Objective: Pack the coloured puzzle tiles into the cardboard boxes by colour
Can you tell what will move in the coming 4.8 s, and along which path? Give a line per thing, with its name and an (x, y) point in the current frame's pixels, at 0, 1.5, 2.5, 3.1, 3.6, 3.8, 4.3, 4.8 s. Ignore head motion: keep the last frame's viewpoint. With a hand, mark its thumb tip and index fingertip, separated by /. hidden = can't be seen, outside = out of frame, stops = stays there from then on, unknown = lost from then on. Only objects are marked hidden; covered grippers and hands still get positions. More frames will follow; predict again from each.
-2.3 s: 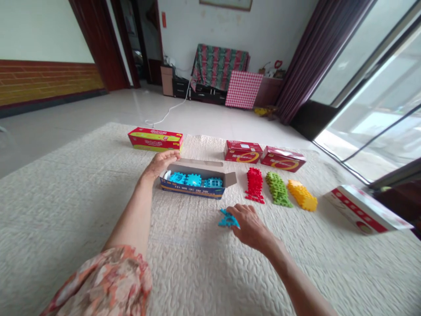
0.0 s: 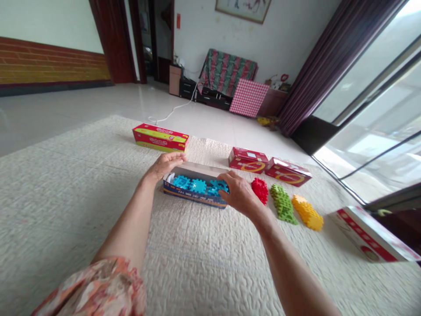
blue cardboard box: (196, 189) (198, 188) (214, 195) stops
left hand: (185, 161)/(187, 156) (158, 160)/(156, 154) (187, 171)/(192, 166) (189, 178)/(185, 163) (189, 178)/(187, 171) (190, 178)/(188, 173) (189, 171)/(193, 168) (194, 176)/(196, 173)
right hand: (224, 190)/(218, 181) (230, 198)/(239, 184) (252, 196)/(246, 188) (251, 194)/(252, 184) (251, 193)/(252, 183) (250, 195)/(256, 182) (253, 191)/(251, 186) (250, 191)/(249, 187)

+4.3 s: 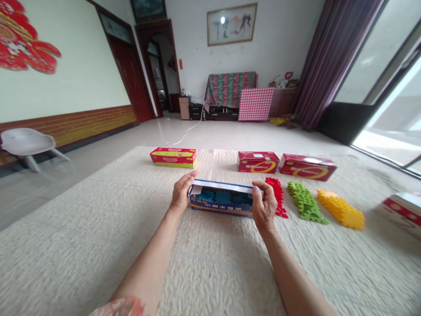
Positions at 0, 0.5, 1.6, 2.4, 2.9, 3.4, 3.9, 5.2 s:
left hand: (191, 177)/(196, 175) (197, 181)/(200, 179) (197, 187)/(205, 183) (198, 183)/(202, 182) (198, 183)/(202, 182) (197, 186)/(203, 183) (204, 191)/(207, 181) (190, 190)/(193, 177)
right hand: (256, 188)/(255, 184) (253, 189)/(252, 186) (251, 191)/(248, 190) (248, 196)/(247, 182) (247, 197)/(245, 188) (251, 196)/(249, 185) (248, 194)/(253, 183) (245, 194)/(251, 184)

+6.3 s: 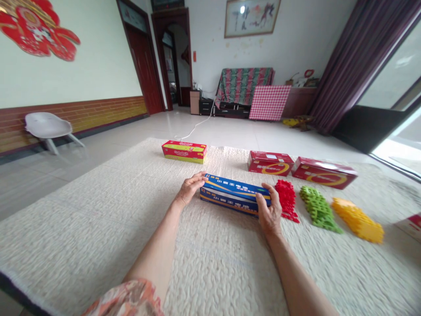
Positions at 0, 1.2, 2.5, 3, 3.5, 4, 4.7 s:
blue cardboard box: (233, 195) (226, 169) (227, 157) stops
left hand: (204, 182)/(208, 181) (208, 170)/(206, 166) (212, 170)/(214, 166) (213, 168)/(216, 165) (257, 160)/(262, 152) (258, 161)/(258, 159) (258, 162)/(259, 161)

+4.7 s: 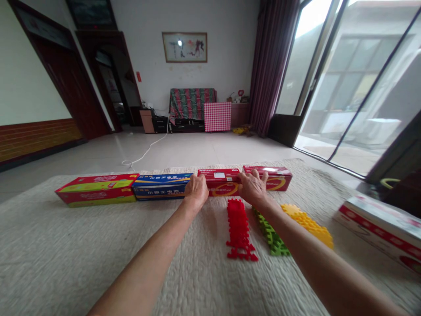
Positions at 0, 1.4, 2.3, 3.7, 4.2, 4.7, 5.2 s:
dark red cardboard box with white lining: (220, 182) (182, 248) (187, 244) (185, 243) (184, 246) (184, 248) (187, 249)
left hand: (201, 183)/(203, 181) (136, 266)/(144, 252) (148, 263)/(158, 227) (146, 248)/(154, 216) (144, 259)/(154, 216) (147, 247)/(150, 215) (147, 243)/(154, 229)
right hand: (243, 184)/(239, 179) (215, 266)/(212, 251) (209, 261)/(208, 228) (211, 250)/(209, 230) (211, 254)/(211, 232) (211, 239)/(210, 227) (214, 227)/(212, 221)

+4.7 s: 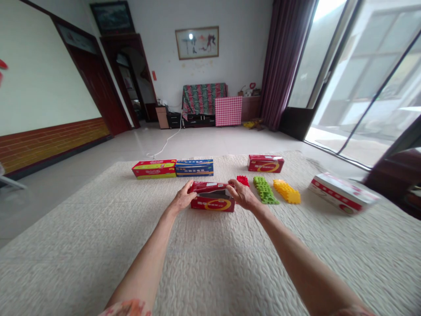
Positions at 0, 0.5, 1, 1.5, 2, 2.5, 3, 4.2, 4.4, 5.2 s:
left hand: (195, 193)/(193, 180) (196, 190)/(196, 186) (196, 170)/(195, 182) (192, 182)/(190, 176) (199, 189)/(196, 183) (186, 190)/(188, 183) (194, 192)/(199, 187) (194, 192)/(194, 185) stops
right hand: (229, 186)/(228, 184) (231, 182)/(229, 182) (224, 191)/(230, 180) (237, 185)/(236, 178) (235, 191)/(235, 197) (236, 195)/(233, 194) (239, 199)/(234, 198) (237, 200)/(236, 195) stops

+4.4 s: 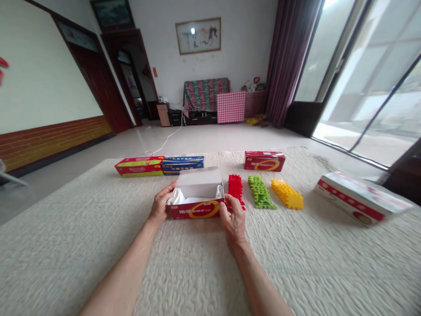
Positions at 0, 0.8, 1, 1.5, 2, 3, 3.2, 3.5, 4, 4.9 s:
right hand: (223, 203)/(222, 197) (223, 203)/(222, 195) (223, 203)/(221, 195) (222, 203)/(221, 195) (221, 203)/(221, 195) (223, 205)/(222, 196) (227, 206)/(223, 197) (226, 200)/(223, 197) (227, 201)/(223, 199) (228, 195)/(222, 194)

